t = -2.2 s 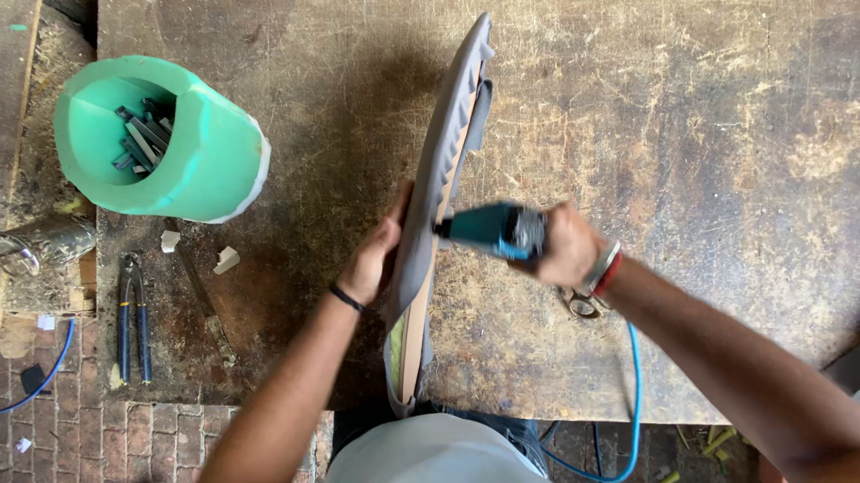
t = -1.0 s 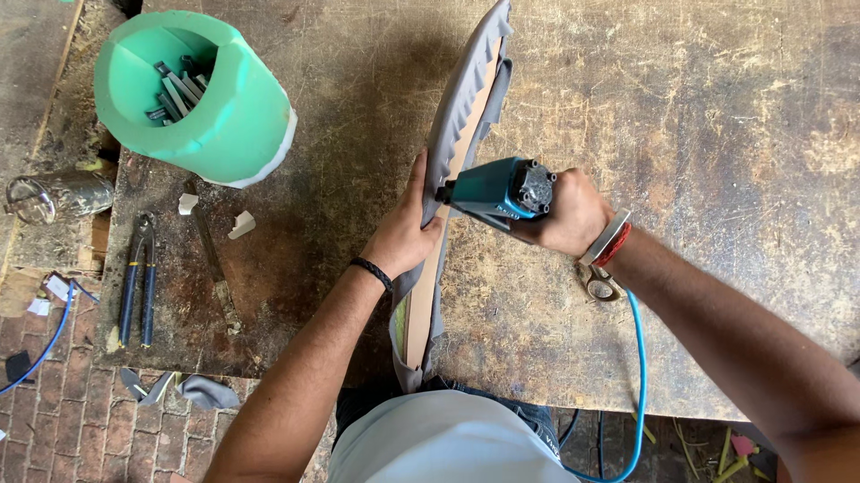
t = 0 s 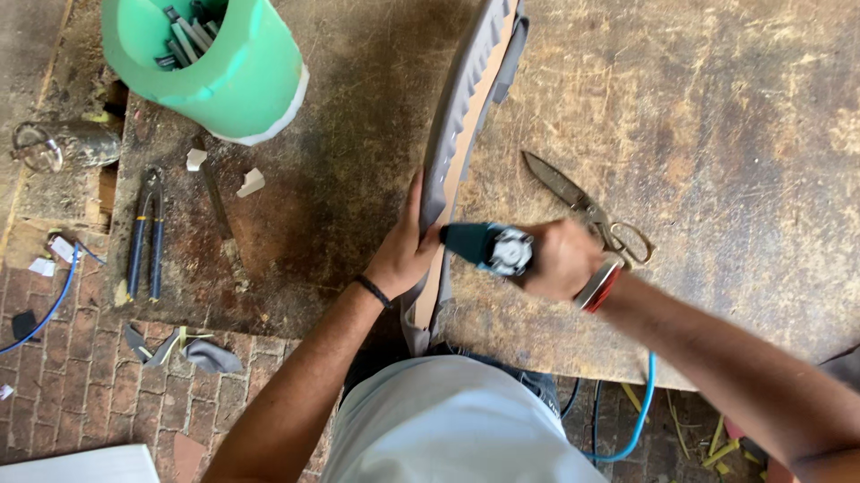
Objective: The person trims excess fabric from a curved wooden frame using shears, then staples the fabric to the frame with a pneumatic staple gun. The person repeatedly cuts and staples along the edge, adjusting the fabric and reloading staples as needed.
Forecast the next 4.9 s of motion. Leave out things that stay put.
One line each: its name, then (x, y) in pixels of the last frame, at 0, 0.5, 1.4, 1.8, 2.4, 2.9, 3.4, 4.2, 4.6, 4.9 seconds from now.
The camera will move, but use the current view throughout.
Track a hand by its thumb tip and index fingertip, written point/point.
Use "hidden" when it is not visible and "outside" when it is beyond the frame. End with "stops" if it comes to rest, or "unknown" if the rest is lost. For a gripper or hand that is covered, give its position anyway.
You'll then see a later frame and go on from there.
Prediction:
curved wooden frame with gray fabric: (441, 181) (452, 178) (494, 258) (519, 266) (522, 264) (517, 263) (505, 266) (519, 241) stops
blue pneumatic staple gun: (494, 250) (512, 218) (565, 295) (530, 339) (554, 306) (520, 297) (486, 319) (454, 281) (436, 300) (416, 312)
left hand: (436, 227)/(412, 166) (449, 233)/(426, 165) (413, 259)/(452, 240) (440, 274)/(475, 293) (466, 309)/(485, 251) (466, 314)/(488, 247) (409, 320)/(455, 270) (430, 318)/(455, 258) (430, 328)/(453, 255) (425, 352)/(443, 265)
right hand: (511, 262)/(506, 232) (524, 237)/(535, 218) (561, 331)/(578, 307) (536, 383)/(560, 390) (537, 359)/(565, 349) (516, 346)/(553, 350) (487, 373)/(517, 378) (464, 330)/(492, 341) (448, 348)/(477, 353) (435, 363)/(460, 360)

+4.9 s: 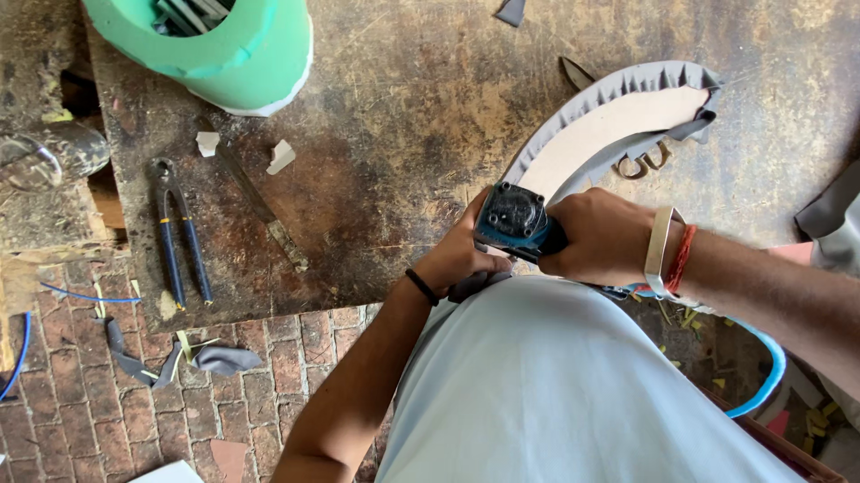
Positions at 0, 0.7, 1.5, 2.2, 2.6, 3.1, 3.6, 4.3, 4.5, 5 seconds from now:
curved wooden frame with gray fabric: (571, 148) (560, 148) (558, 120) (608, 143) (592, 153) outside (461, 122) (486, 132) (494, 134) (523, 161)
blue pneumatic staple gun: (517, 224) (508, 229) (662, 147) (767, 140) (765, 160) stops
left hand: (508, 267)/(497, 188) (493, 281)/(477, 206) (452, 242)/(454, 190) (458, 216)/(482, 177) (454, 198)/(473, 168) (511, 128)/(490, 127) (402, 174)/(399, 174) (449, 199)/(439, 191) (458, 203)/(450, 192) (502, 171)/(501, 142)
right hand: (549, 262)/(565, 256) (541, 266)/(566, 264) (647, 179)/(671, 183) (741, 160)/(812, 120) (709, 128)/(726, 82) (553, 115)/(546, 108) (466, 176)/(458, 163) (469, 169)/(458, 169) (466, 166)/(467, 167) (518, 199)/(517, 191)

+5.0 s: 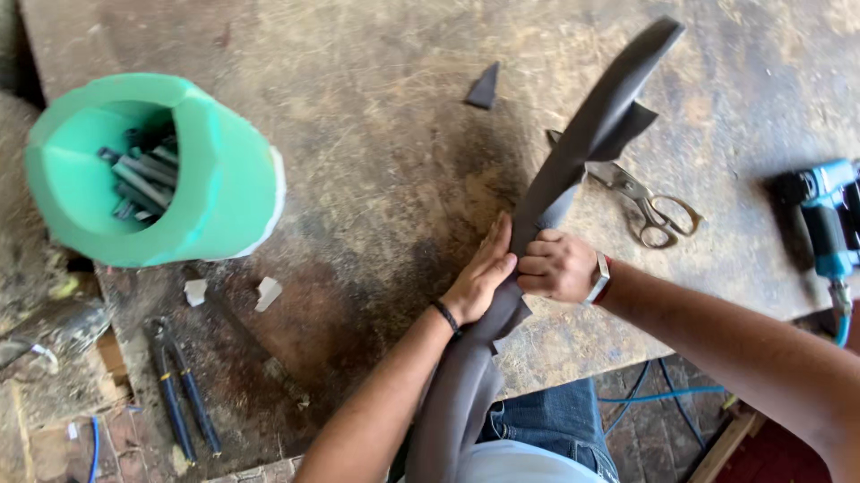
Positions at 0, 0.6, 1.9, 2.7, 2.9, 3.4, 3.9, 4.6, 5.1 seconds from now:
curved wooden frame with gray fabric: (527, 241) (499, 246) (481, 264) (488, 272) (494, 261) (467, 222) (471, 211) stops
blue pneumatic staple gun: (826, 208) (826, 208) (559, 239) (540, 269) (578, 259) (581, 282) (541, 248) (382, 195) (374, 209)
left hand: (506, 256)/(501, 218) (504, 255)/(480, 202) (488, 255)/(459, 196) (501, 317)/(463, 222) (487, 307)/(472, 220) (457, 278)/(432, 221) (488, 298)/(452, 237) (148, 146)/(149, 127) (182, 161)/(173, 147)
right hand: (529, 286)/(525, 280) (505, 261)/(509, 262) (567, 267)/(570, 259) (551, 290)/(563, 283) (573, 283)/(585, 236) (559, 308)/(573, 289) (525, 261)/(495, 225) (415, 206)/(380, 183) (402, 224)/(369, 203)

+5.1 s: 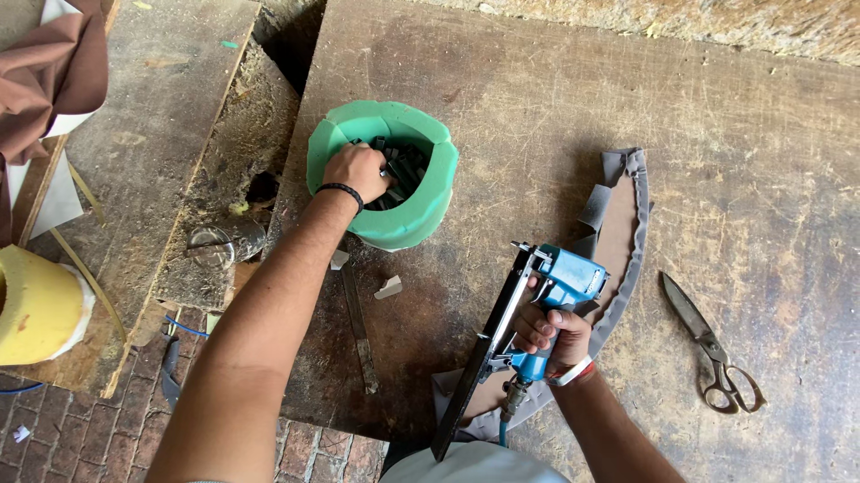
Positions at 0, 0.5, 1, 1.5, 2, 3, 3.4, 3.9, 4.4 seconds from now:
blue pneumatic staple gun: (551, 298) (562, 314) (621, 358) (639, 393) (647, 407) (709, 447) (760, 455) (686, 426) (665, 395)
strip of metal staples: hidden (385, 153) (488, 264) (509, 241) stops
strip of metal staples: hidden hidden hidden (468, 246) (480, 226) (507, 261) stops
left hand: (385, 180)/(383, 167) (380, 146)/(376, 141) (491, 243)/(494, 232) (474, 231)/(481, 206) (480, 218)/(479, 196) (643, 418)/(642, 394) (617, 455)/(632, 440) (593, 394)/(615, 424) (496, 410)/(472, 367)
right hand: (554, 315)/(532, 286) (563, 331)/(539, 298) (616, 368)/(602, 331) (633, 397)/(621, 359) (644, 412)/(627, 376) (684, 441)/(671, 403) (725, 439)/(716, 401) (667, 426)/(640, 389) (638, 411)/(659, 371)

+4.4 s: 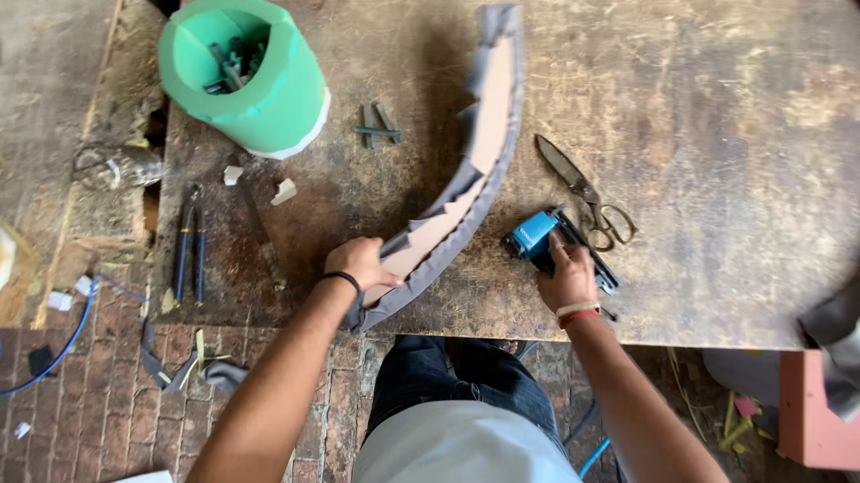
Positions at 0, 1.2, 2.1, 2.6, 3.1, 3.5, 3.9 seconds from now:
curved wooden frame with gray fabric: (476, 185) (505, 225) (472, 205) (474, 207) (483, 213) (513, 228) (507, 223)
blue pneumatic staple gun: (548, 244) (551, 274) (539, 244) (503, 250) (500, 276) (559, 271) (559, 271)
left hand: (398, 288)/(376, 256) (483, 282)/(482, 235) (453, 258)/(445, 205) (456, 265)/(448, 204) (455, 294)/(450, 226) (467, 313)/(459, 259) (464, 299)/(459, 264)
right hand: (538, 272)/(549, 229) (497, 247)/(474, 252) (530, 275)/(544, 269) (512, 279)/(520, 282) (500, 299)/(513, 293) (515, 291)/(531, 268) (485, 277)/(472, 278)

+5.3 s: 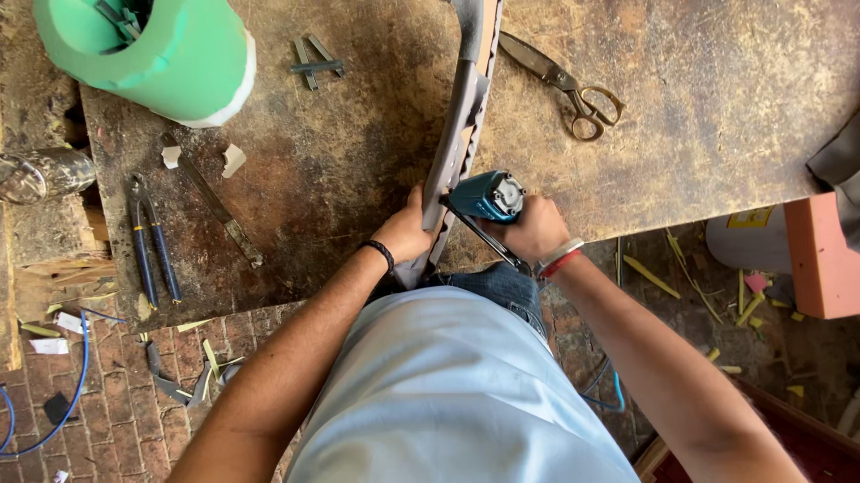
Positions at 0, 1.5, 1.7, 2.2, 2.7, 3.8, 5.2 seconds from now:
curved wooden frame with gray fabric: (461, 127) (417, 164) (408, 200) (416, 215) (423, 207) (410, 217) (407, 219)
blue pneumatic staple gun: (486, 204) (565, 188) (565, 188) (565, 188) (565, 188) (556, 202) (493, 89)
left hand: (430, 231)/(413, 179) (341, 278)/(352, 244) (374, 325)/(374, 280) (452, 172)/(434, 111) (449, 120)/(444, 83) (456, 143)/(445, 84) (449, 155)/(437, 89)
right hand: (483, 225)/(506, 218) (429, 146)/(482, 107) (422, 128)/(453, 116) (470, 141)/(462, 135) (493, 59)/(470, 96) (528, 239)/(594, 200) (489, 130)/(509, 119)

